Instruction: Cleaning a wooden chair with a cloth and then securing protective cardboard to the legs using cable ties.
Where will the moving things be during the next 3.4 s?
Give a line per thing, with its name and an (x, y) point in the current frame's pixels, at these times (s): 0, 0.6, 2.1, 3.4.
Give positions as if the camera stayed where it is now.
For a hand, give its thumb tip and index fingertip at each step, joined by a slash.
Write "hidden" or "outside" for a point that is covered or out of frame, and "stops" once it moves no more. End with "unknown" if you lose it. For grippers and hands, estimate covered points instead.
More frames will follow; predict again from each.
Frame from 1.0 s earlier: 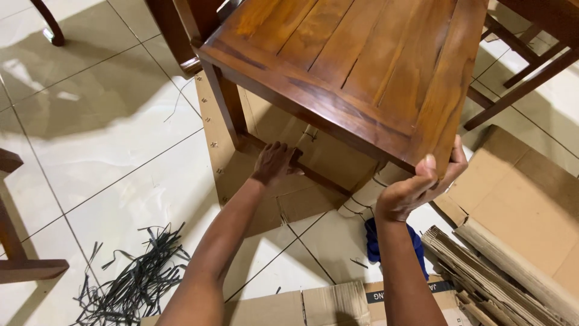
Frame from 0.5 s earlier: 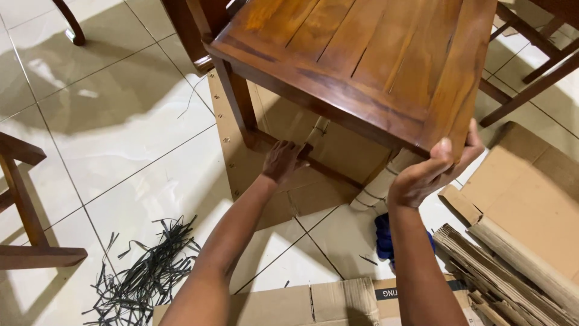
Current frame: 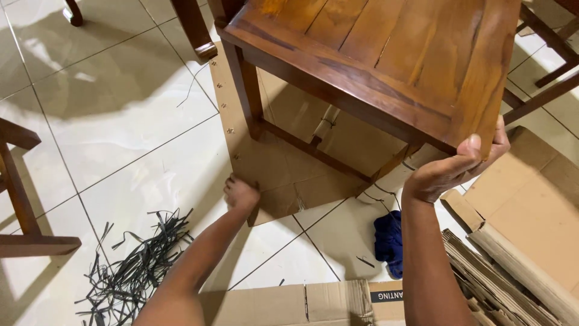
wooden chair with slatted seat: (371, 62) (364, 63) (359, 99) (365, 106)
flat brown cardboard sheet with printed symbols: (288, 152) (286, 154) (293, 190) (297, 199)
left hand: (257, 182)/(233, 176) (243, 181)/(241, 187) (264, 233)/(262, 235) (230, 161)/(235, 161)
right hand: (474, 144)/(487, 115) (471, 146)/(489, 115) (522, 181)/(532, 142) (532, 201)/(535, 154)

